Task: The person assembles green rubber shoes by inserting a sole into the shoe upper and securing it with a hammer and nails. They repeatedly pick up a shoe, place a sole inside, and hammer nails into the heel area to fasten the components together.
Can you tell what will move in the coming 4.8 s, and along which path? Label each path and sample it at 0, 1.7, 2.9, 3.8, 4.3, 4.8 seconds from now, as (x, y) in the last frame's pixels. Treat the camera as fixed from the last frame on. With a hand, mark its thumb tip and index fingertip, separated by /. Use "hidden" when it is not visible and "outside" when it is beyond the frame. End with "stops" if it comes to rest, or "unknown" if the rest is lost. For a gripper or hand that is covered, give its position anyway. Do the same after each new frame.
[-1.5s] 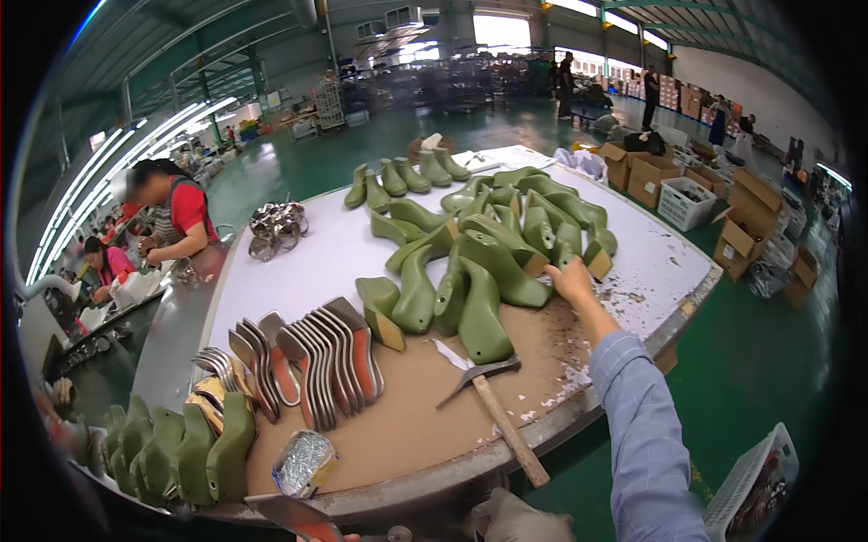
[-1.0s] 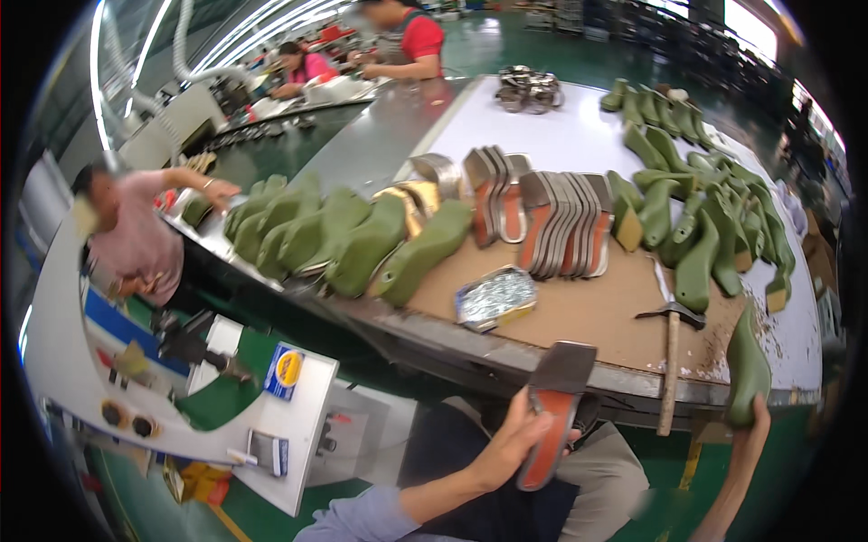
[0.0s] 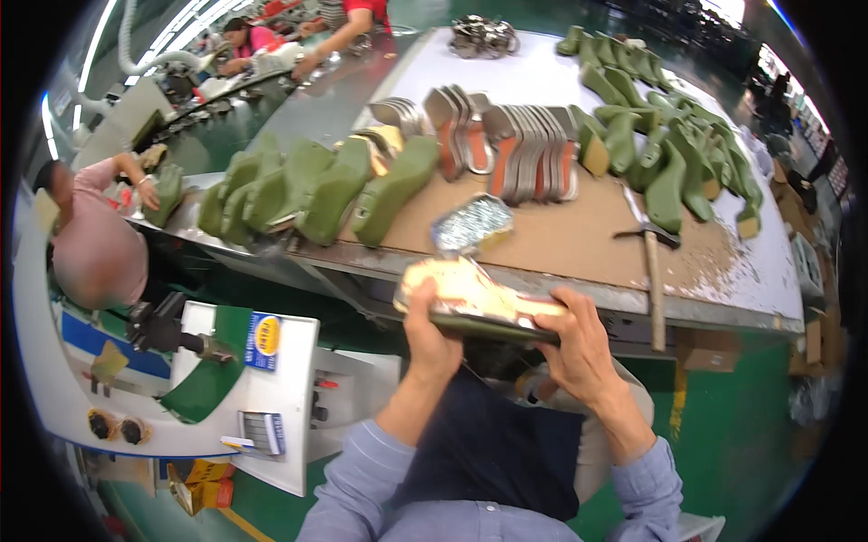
green shoe last: (481, 325) hidden (544, 325) (531, 323) (523, 319) (531, 316)
yellow and red insole: (477, 295) (516, 317) (495, 319) (485, 321) (479, 318) (485, 314)
green shoe last with insole: (396, 187) (396, 187) (396, 187) (396, 187) (396, 187) (376, 188)
green shoe last with insole: (335, 190) (335, 190) (335, 190) (335, 190) (239, 189) (238, 190)
green shoe last with insole: (301, 183) (301, 183) (293, 177) (222, 178) stops
green shoe last with insole: (237, 180) (200, 177) (187, 166) stops
left hand: (430, 279)/(444, 261) (196, 191)/(177, 193) (300, 182)/(284, 176) (314, 194)/(302, 187) (243, 204)/(224, 191) (359, 218)/(358, 188)
right hand: (542, 346)/(548, 313) (553, 353)/(565, 316) (551, 362)/(553, 309) (548, 359)/(548, 311) stops

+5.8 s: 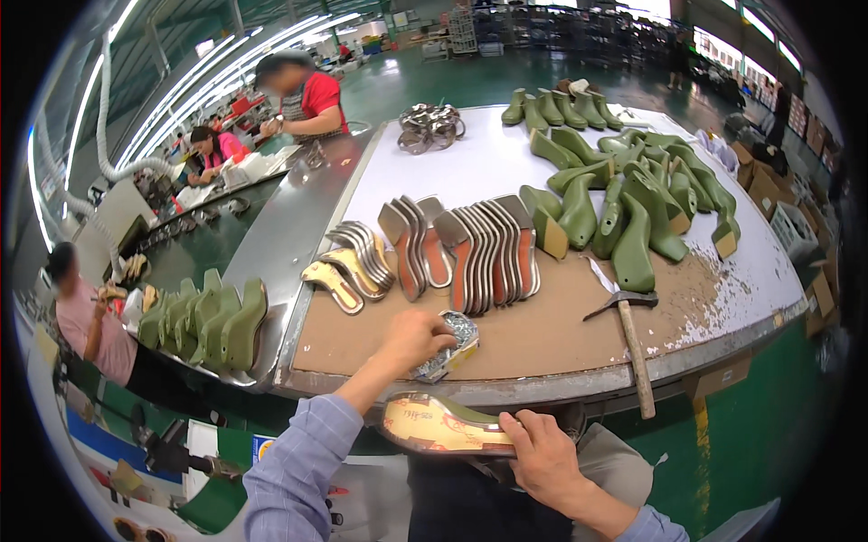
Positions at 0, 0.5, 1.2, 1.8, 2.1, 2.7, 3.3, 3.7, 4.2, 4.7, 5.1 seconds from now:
wooden-handled hammer: (631, 336) (631, 336) (630, 330) (652, 380) (643, 429) (643, 413) (681, 435) (760, 415) (582, 454) (614, 357) (604, 354)
green shoe last: (468, 413) (471, 412) (468, 448) (467, 449) (467, 452) (479, 454) (470, 454) (472, 452) (470, 451) (471, 396) (250, 335)
yellow and red insole: (445, 427) (447, 425) (462, 425) (462, 426) (462, 427) (474, 432) (468, 430) (472, 428) (469, 427) (447, 371) hidden
left hand: (452, 342)/(447, 333) (441, 327)/(444, 318) (522, 430)/(519, 424) (516, 431)/(513, 426) (521, 435)/(518, 428) (492, 456)/(501, 419) (494, 458)/(501, 422) (500, 459)/(510, 420) (497, 458)/(505, 419) (485, 409)/(466, 348) (249, 353)/(231, 355)
right hand: (516, 454)/(506, 416) (514, 449)/(505, 414) (628, 376)/(634, 345) (652, 442)/(663, 405) (638, 487)/(655, 458) (633, 479)/(651, 441) (634, 500)/(656, 469) (669, 499)/(691, 470) (611, 492)/(617, 466) (627, 401)/(627, 363) (616, 399)/(618, 364)

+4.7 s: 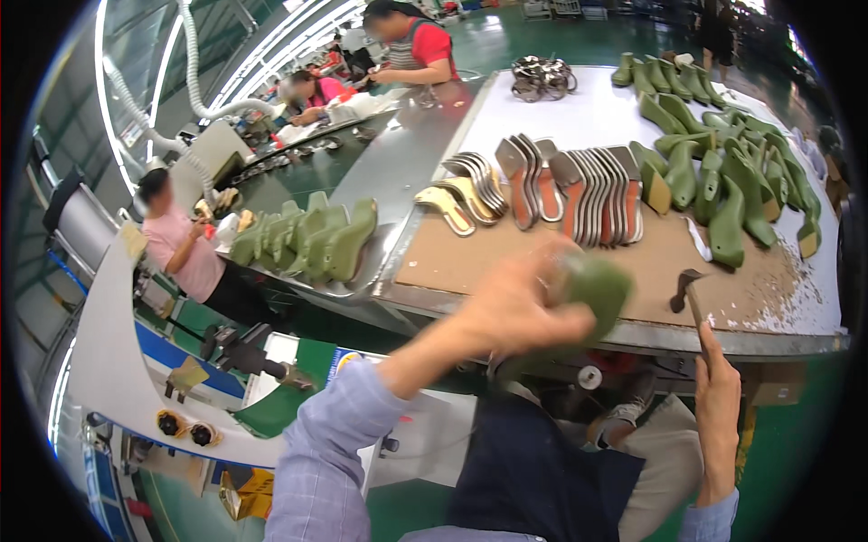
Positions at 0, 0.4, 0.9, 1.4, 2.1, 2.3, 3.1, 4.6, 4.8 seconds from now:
wooden-handled hammer: (697, 312) (689, 306) (664, 301) (674, 307) (674, 307) (674, 307) (674, 307) (720, 333) (673, 358)
green shoe last: (576, 301) (353, 250) (369, 246) stops
green shoe last: (727, 224) (727, 224) (727, 224) (727, 215) (572, 284) (578, 284) (555, 364) (577, 366) (571, 365)
yellow and red insole: (445, 209) (445, 209) (439, 208) (413, 208) (555, 273) (565, 272) (540, 339) (560, 345) (559, 345)
white paper strip: (698, 240) (698, 240) (698, 240) (698, 240) (560, 386) (502, 479) stops
left hand: (583, 323)/(573, 264) (348, 268)/(327, 271) (454, 214)/(417, 209) (407, 209)/(410, 208) (547, 244)/(594, 252) (553, 259)/(592, 234) (546, 268)/(544, 261) (600, 358)/(603, 351) (601, 362)/(601, 350)
right hand: (701, 364)/(707, 323) (692, 360)/(699, 321) (685, 345)/(675, 324) (711, 254)/(739, 226) (633, 353)/(630, 291) (620, 373)/(615, 324) (586, 394)/(600, 356) (712, 416)/(725, 376) (684, 427)/(688, 387)

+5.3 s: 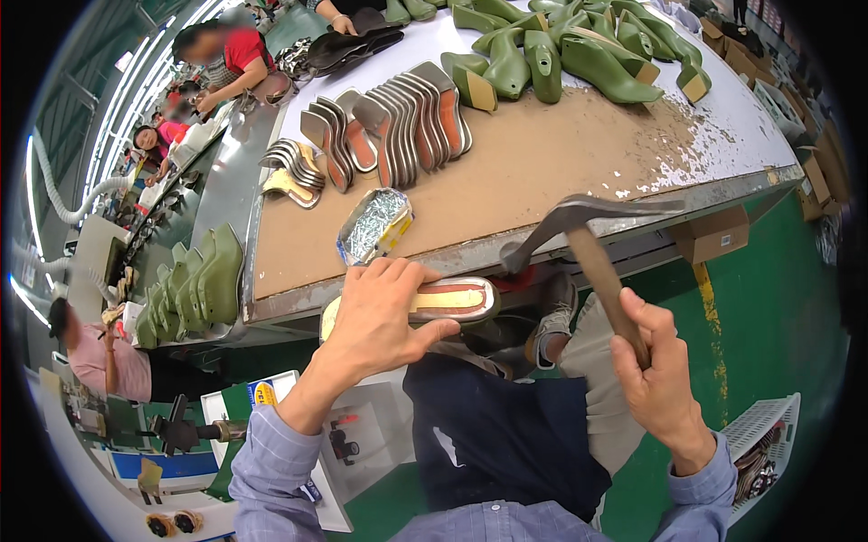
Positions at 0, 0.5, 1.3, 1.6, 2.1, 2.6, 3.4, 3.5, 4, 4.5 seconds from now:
wooden-handled hammer: (594, 260) (527, 270) (539, 272) (724, 242) (547, 309) (547, 272) (567, 185) (561, 184) (561, 176) (569, 177)
green shoe last: (420, 329) (410, 330) (414, 330) (416, 331) (415, 332) (413, 335) (225, 244) (236, 262) (239, 245) (242, 255)
yellow and red insole: hidden hidden hidden hidden hidden hidden (303, 154) (303, 154) (303, 154) (325, 143)
left hand: (450, 329)/(430, 281) (454, 326)/(430, 281) (456, 326)/(429, 283) (459, 326)/(430, 283) (454, 328)/(427, 282) (456, 328)/(426, 284) (227, 270)/(211, 265) (253, 294)/(234, 296) (234, 245)/(226, 222) (351, 147)/(332, 152)
right hand: (615, 343)/(622, 292) (593, 344)/(581, 295) (598, 339)/(601, 287) (650, 357)/(689, 306) (541, 383)/(561, 342) (575, 352)/(572, 308) (611, 232)/(598, 200) (606, 226)/(594, 194) (609, 225)/(597, 193) (605, 239)/(597, 204)

